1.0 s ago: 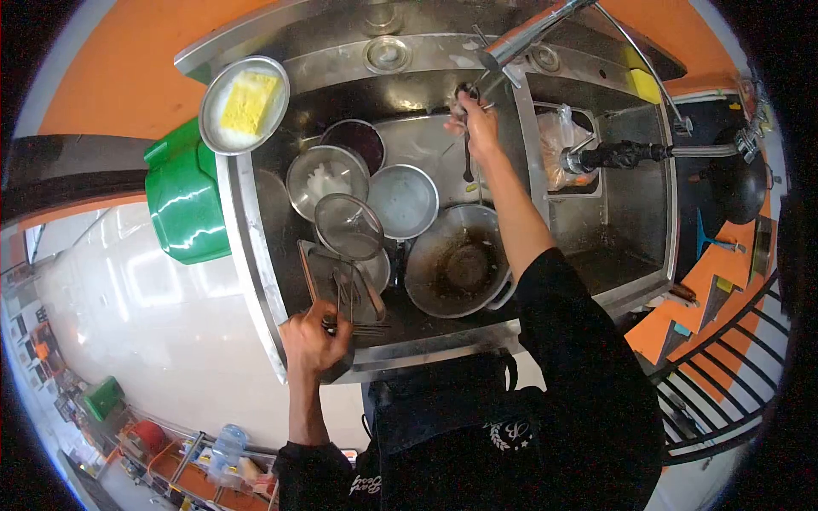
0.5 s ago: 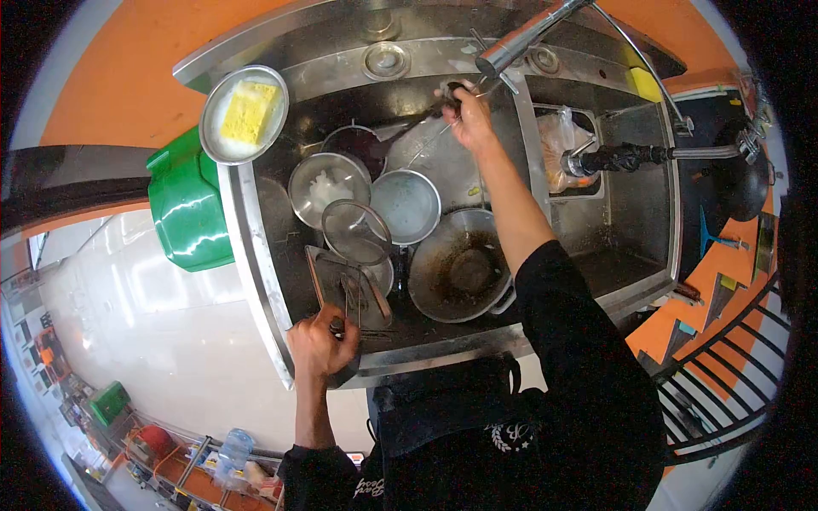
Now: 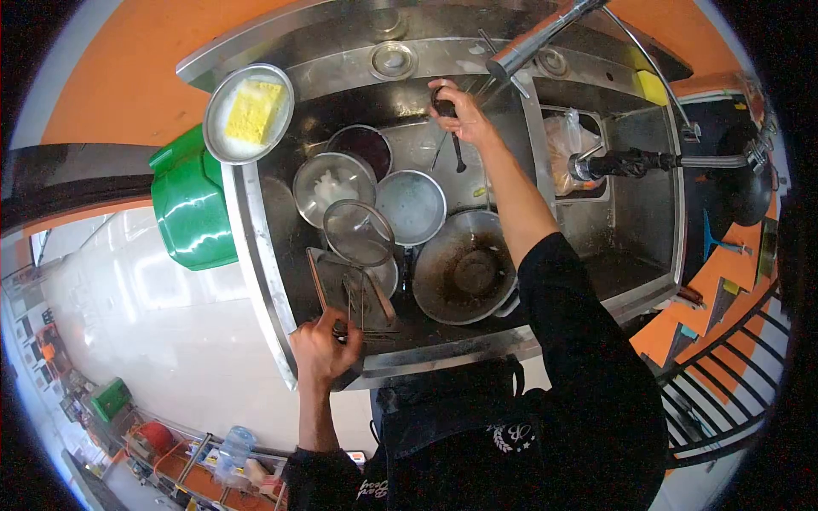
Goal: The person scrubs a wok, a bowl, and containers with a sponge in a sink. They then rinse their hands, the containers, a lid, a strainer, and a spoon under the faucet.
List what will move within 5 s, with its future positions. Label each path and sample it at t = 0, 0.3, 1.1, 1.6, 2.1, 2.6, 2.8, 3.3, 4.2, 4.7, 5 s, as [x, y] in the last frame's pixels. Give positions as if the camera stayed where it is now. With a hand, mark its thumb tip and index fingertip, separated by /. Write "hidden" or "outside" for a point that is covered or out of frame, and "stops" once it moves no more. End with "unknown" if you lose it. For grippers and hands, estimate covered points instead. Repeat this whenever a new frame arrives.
black long-handled spoon: [452, 132] [465, 139] [460, 146] [472, 116] [446, 181] [451, 269] [425, 296] [453, 230] [434, 239] [409, 341] [411, 351]
round mesh strainer: [359, 233] [359, 233] [367, 230] [366, 233] [375, 236] [401, 258] [411, 238] [417, 174] [369, 150] [336, 274] [351, 275]
rectangular steel lid: [351, 290] [352, 290] [357, 289] [358, 290] [364, 294] [376, 304] [389, 304] [335, 322] [292, 374] [328, 370] [346, 307]
left hand: [351, 325]/[344, 322] [350, 325]/[344, 321] [356, 325]/[348, 321] [357, 323]/[348, 320] [368, 330]/[356, 328] [384, 335]/[366, 327] [408, 336]/[387, 327] [352, 335]/[335, 330] [311, 385]/[300, 384] [353, 387]/[338, 388] [372, 382]/[356, 385]
right hand: [441, 93]/[429, 86] [472, 75]/[442, 90] [456, 105]/[456, 105] [451, 71]/[457, 61] [429, 153]/[431, 159] [429, 235]/[434, 252] [405, 262]/[402, 275] [433, 244]/[434, 237] [392, 247]/[415, 251] [383, 312]/[384, 319] [394, 315]/[387, 324]

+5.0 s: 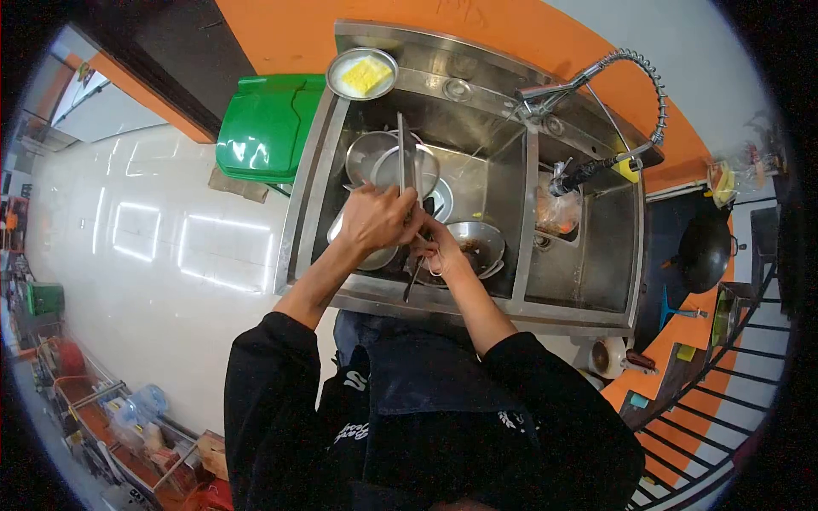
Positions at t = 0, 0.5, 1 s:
black long-handled spoon: [419, 252] [435, 237] [509, 126]
round mesh strainer: [405, 171] [431, 167] [479, 49]
rectangular steel lid: [408, 169] [424, 165] [434, 95]
left hand: [414, 208]/[404, 203] [430, 215]/[415, 193] [335, 165]/[329, 180]
right hand: [419, 213]/[411, 221] [437, 214]/[429, 219] [471, 131]/[485, 151]

